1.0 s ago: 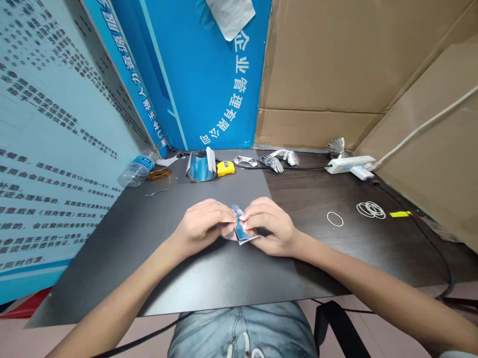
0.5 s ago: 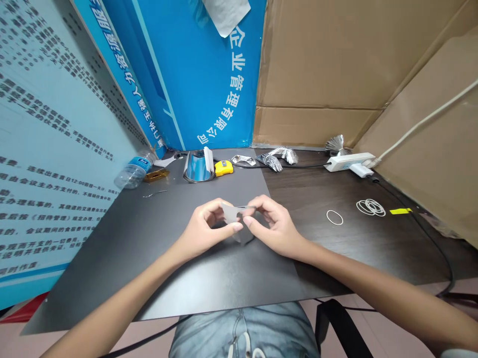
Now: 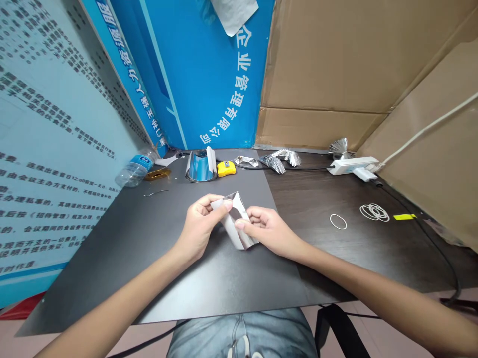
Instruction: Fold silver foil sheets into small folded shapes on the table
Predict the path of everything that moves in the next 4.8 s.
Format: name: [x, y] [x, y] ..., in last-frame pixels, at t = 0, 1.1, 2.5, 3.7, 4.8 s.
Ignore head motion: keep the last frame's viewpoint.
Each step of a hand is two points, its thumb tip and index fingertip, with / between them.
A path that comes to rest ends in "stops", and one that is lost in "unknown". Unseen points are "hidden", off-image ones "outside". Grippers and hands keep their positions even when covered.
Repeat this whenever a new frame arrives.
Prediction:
silver foil sheet: [237, 221] [244, 238] [247, 243] stops
left hand: [233, 203]/[228, 204] [242, 216]/[240, 216] [240, 214]/[238, 224] stops
right hand: [237, 224]/[245, 229] [244, 213]/[243, 215] [248, 218]/[241, 221] [245, 222]/[238, 221] [241, 219]/[245, 223]

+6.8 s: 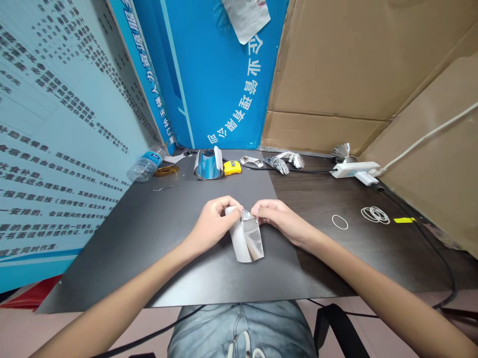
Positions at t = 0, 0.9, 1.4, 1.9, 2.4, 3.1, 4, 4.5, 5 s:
silver foil sheet: [246, 237] [247, 236] [246, 235] [241, 233] [251, 207] [243, 198] [245, 198] stops
left hand: [243, 209]/[242, 216] [242, 206]/[241, 213] [250, 209]/[245, 215] [245, 203]/[240, 209] [244, 198]/[250, 205] [245, 209]/[243, 210] [247, 216]/[247, 214] [247, 218]/[247, 214] [245, 222]/[248, 216]
right hand: [251, 212]/[256, 221] [248, 212]/[255, 218] [251, 208]/[253, 216] [251, 227]/[237, 223] [268, 205]/[252, 203] [256, 216]/[243, 215] [245, 218]/[246, 218] [246, 214]/[254, 214] [246, 214]/[256, 213]

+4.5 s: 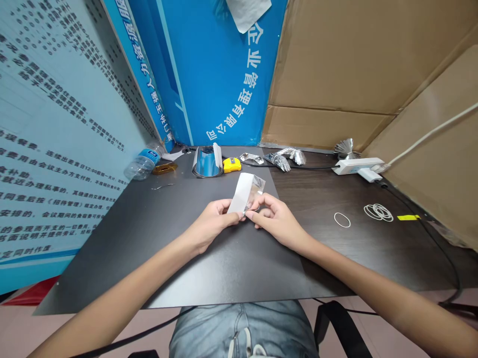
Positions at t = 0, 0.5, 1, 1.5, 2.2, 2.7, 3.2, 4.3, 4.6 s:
left hand: [248, 217]/[248, 213] [245, 221]/[249, 215] [252, 220]/[252, 209] [253, 220]/[251, 208] [252, 218]/[251, 208] [250, 216]/[250, 210] [250, 214]/[248, 201] [252, 214]/[252, 203] [250, 209]/[251, 206]
right hand: [246, 213]/[255, 213] [246, 213]/[257, 211] [246, 212]/[258, 211] [246, 211]/[257, 211] [246, 211]/[257, 211] [245, 210]/[256, 210] [245, 210]/[264, 200] [246, 211]/[247, 212] [247, 211]/[251, 214]

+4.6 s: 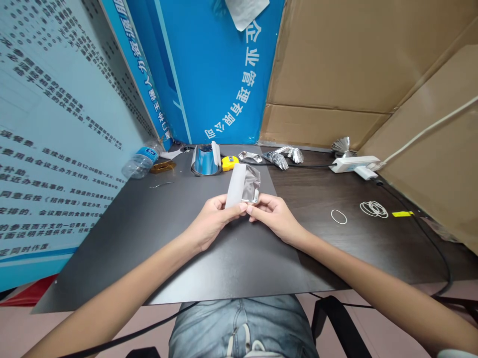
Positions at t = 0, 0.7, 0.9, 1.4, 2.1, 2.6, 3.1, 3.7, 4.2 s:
silver foil sheet: [244, 186] [241, 186] [242, 187] [243, 187] [243, 192] [251, 208] [251, 207] [251, 209] [251, 213]
left hand: [248, 206]/[250, 203] [246, 204]/[247, 205] [247, 205]/[247, 207] [248, 205]/[246, 206] [245, 211]/[244, 207] [250, 219]/[250, 216] [246, 207]/[251, 206] [244, 207]/[250, 202] [246, 209]/[251, 199]
right hand: [245, 208]/[249, 211] [247, 207]/[251, 212] [247, 207]/[251, 213] [248, 204]/[249, 213] [268, 182]/[255, 191] [259, 195]/[255, 184] [260, 193]/[258, 181] [256, 200]/[255, 194] [256, 201]/[259, 199]

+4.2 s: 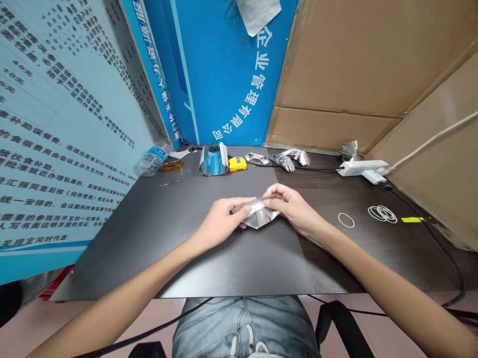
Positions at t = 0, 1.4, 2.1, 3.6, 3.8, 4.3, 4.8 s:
silver foil sheet: [258, 213] [252, 218] [252, 224] [252, 222] [252, 224] [251, 227] [248, 227]
left hand: [254, 209]/[259, 199] [258, 203]/[268, 213] [262, 211]/[265, 224] [254, 202]/[254, 219] [255, 202]/[255, 206] stops
right hand: [264, 202]/[267, 199] [268, 206]/[264, 211] [262, 205]/[257, 203] [259, 205]/[260, 209] [258, 205]/[259, 210] stops

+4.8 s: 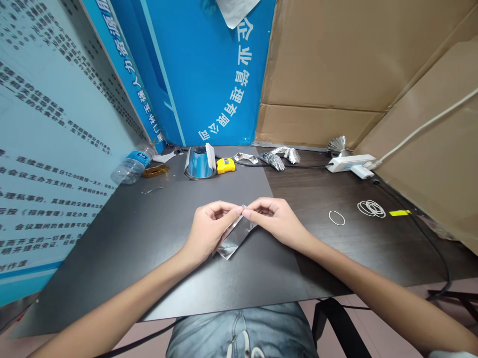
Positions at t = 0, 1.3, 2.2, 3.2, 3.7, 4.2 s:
silver foil sheet: [236, 235] [240, 229] [241, 218] [245, 212] [244, 209] [248, 210]
left hand: [245, 208]/[242, 214] [246, 212]/[238, 225] [237, 209]/[232, 219] [234, 207]/[229, 218] [234, 207]/[231, 216] [235, 208]/[233, 217]
right hand: [244, 212]/[245, 217] [249, 208]/[255, 216] [254, 200]/[257, 206] [255, 195]/[256, 203] [267, 179]/[256, 194] [256, 193]/[255, 196]

